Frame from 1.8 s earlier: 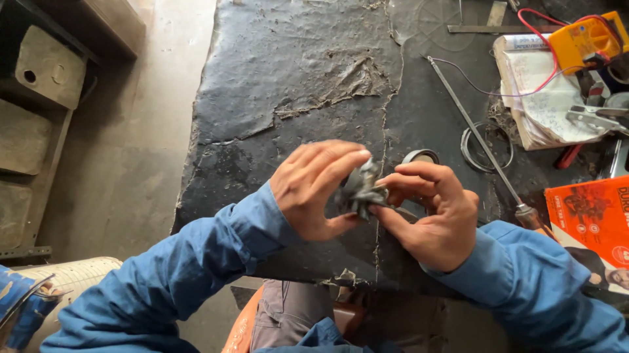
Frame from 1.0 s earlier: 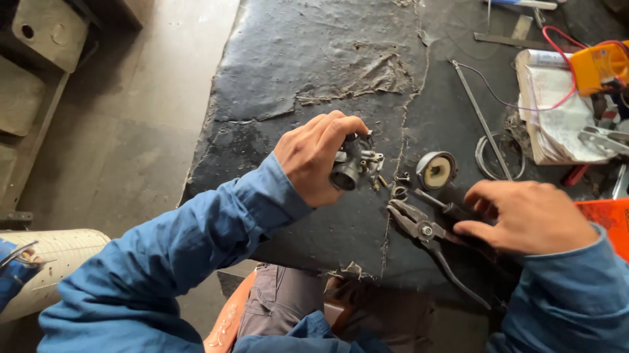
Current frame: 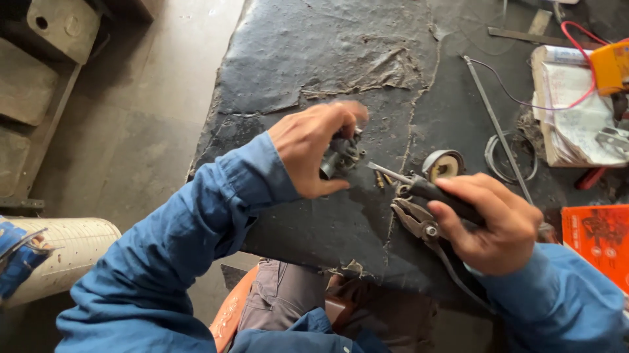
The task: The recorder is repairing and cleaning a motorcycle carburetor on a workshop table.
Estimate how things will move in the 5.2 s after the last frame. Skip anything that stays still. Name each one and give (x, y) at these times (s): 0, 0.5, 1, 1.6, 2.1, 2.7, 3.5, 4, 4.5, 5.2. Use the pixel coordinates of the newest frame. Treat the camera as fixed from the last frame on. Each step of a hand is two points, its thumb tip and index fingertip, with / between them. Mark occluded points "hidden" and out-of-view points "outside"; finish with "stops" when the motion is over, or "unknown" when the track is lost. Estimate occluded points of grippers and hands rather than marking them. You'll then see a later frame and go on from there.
black-handled flat screwdriver: (429, 191) (415, 194) (411, 199) (409, 205) (409, 201) (414, 196) (415, 192) (415, 193) (419, 187) (423, 184)
left hand: (341, 178)/(351, 125) (345, 181)/(359, 129) (346, 181)/(361, 123) (347, 184)/(354, 134) (345, 183)/(353, 132) (348, 184)/(354, 133) (351, 183)/(354, 133) stops
right hand: (433, 202)/(446, 180) (420, 206)/(433, 186) (415, 213)/(421, 199) (415, 217)/(419, 207) (414, 214)/(421, 202) (431, 207)/(436, 191) (421, 201)/(437, 190) (433, 205)/(440, 184) (435, 199)/(447, 178) (439, 193)/(453, 170)

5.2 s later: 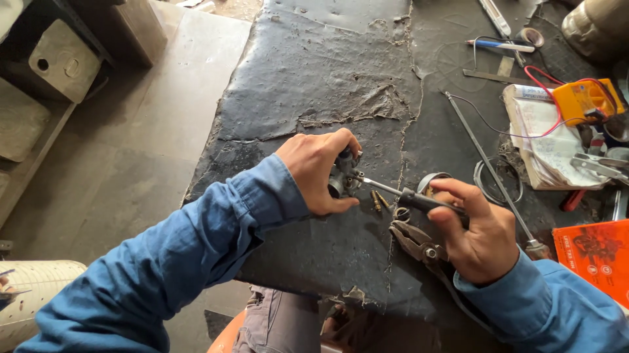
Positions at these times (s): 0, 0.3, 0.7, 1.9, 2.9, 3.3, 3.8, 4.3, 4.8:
black-handled flat screwdriver: (416, 201) (419, 198) (419, 200) (421, 196) (422, 196) (429, 192) (444, 167) stops
small screw with spring: hidden hidden hidden hidden hidden (365, 181) (365, 186) (362, 185) (361, 199)
left hand: (353, 203)/(353, 151) (355, 207)/(352, 151) (358, 209)/(352, 154) (360, 211)/(351, 156) (360, 215)/(353, 155) (359, 218)/(354, 157) (351, 212)/(356, 152) (349, 212)/(358, 144) (347, 209)/(356, 144)
right hand: (431, 209)/(441, 186) (428, 209)/(440, 188) (424, 215)/(443, 186) (435, 207)/(445, 184) (430, 211)/(451, 173) (434, 203)/(440, 179) (450, 168)/(461, 157) (370, 193)/(370, 184) (392, 190)/(398, 171)

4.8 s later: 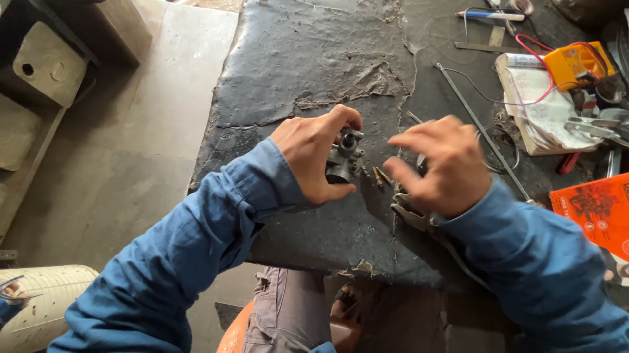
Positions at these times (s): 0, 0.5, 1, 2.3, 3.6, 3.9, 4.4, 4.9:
grey metal carburetor body: (343, 157) (338, 144) (341, 146) (340, 151) stops
black-handled flat screwdriver: (442, 143) (447, 147) (447, 136) (418, 157) stops
left hand: (349, 187)/(354, 122) (349, 172)/(348, 108) (345, 176)/(356, 113) (341, 186)/(358, 119) stops
right hand: (393, 166)/(397, 148) (459, 164)/(459, 139) (480, 143)/(468, 127) (429, 160)/(430, 146) (425, 155)/(430, 136) (427, 153)/(432, 128) (429, 154)/(432, 129) (419, 164)/(432, 137)

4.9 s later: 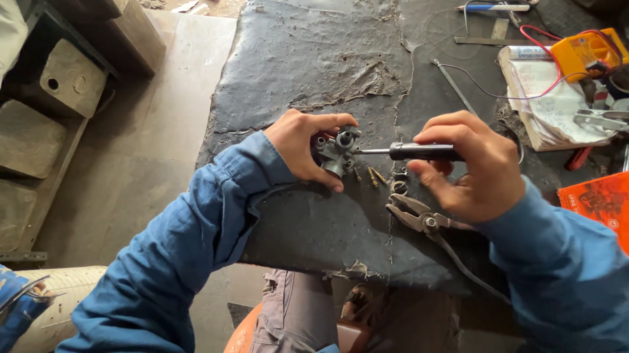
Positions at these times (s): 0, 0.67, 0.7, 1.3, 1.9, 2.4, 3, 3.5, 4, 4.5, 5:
left hand: (337, 189)/(355, 121) (335, 201)/(354, 134) stops
right hand: (412, 161)/(423, 133) (419, 164)/(426, 135) (418, 166)/(425, 136) (421, 170)/(421, 136) (423, 164)/(422, 139) (422, 163)/(422, 136) (424, 162)/(428, 123) (421, 164)/(423, 128) (415, 172)/(425, 129) (422, 162)/(427, 127) (421, 171)/(419, 139)

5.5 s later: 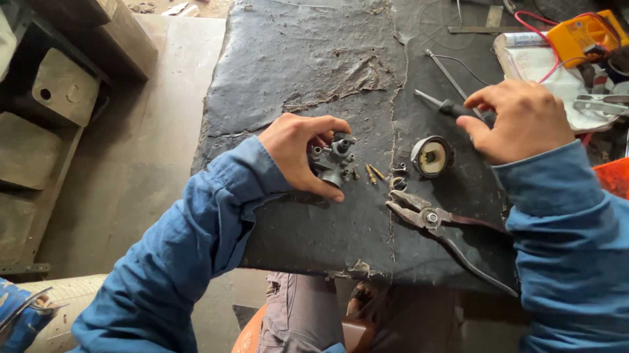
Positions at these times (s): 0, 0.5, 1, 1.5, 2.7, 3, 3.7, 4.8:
grey metal carburetor body: (332, 159) (338, 162) (338, 161) (339, 161) (285, 162) stops
black-handled flat screwdriver: (457, 111) (447, 125) stops
small brass needle screw: (353, 157) (360, 161) (359, 160) (378, 162) (385, 185) (380, 186) (367, 195) (374, 201)
left hand: (336, 198)/(347, 129) (341, 201)/(352, 131) (340, 202)/(352, 133) (341, 203)/(352, 131) (358, 171)/(318, 190) (360, 182)/(338, 197) (379, 222)/(364, 233) (371, 232)/(357, 241)
right hand: (462, 118)/(472, 103) (368, 171)/(366, 157) (366, 167)/(367, 158) (389, 166)/(387, 157) (402, 185)/(399, 190) (390, 190)/(395, 183) (372, 202)/(384, 192) (365, 200)/(378, 188)

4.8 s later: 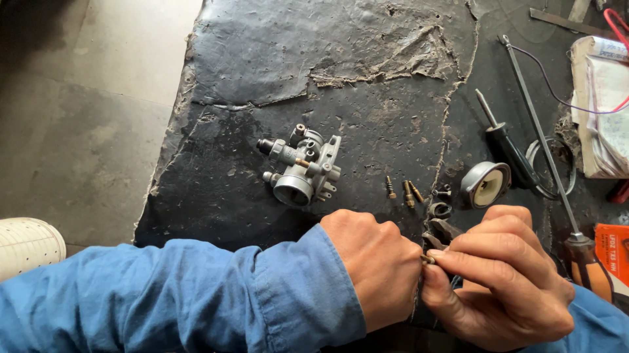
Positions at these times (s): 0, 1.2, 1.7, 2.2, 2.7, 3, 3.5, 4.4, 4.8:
grey metal carburetor body: (303, 168) (303, 168) (303, 168) (303, 168) (303, 168) (303, 168) (303, 168) (292, 172) (287, 174)
small brass needle screw: (429, 259) (437, 240) (428, 261) (426, 224) (424, 190) (422, 171) (403, 178) stops
left hand: (402, 280)/(378, 283) (398, 275)/(377, 271) (394, 280)/(375, 276) (397, 276)/(378, 272) (387, 310)/(378, 286) (388, 312)/(380, 290) (420, 301)/(404, 285) (363, 124)/(340, 100) (316, 165)/(271, 106)
right hand: (419, 258)/(444, 249) (443, 247)/(456, 240) (437, 259)/(436, 251) (424, 253)/(437, 239) (438, 190)/(447, 181) (423, 180)/(431, 173) (439, 169)/(450, 156) (421, 333)/(526, 327) (400, 277)/(464, 256)

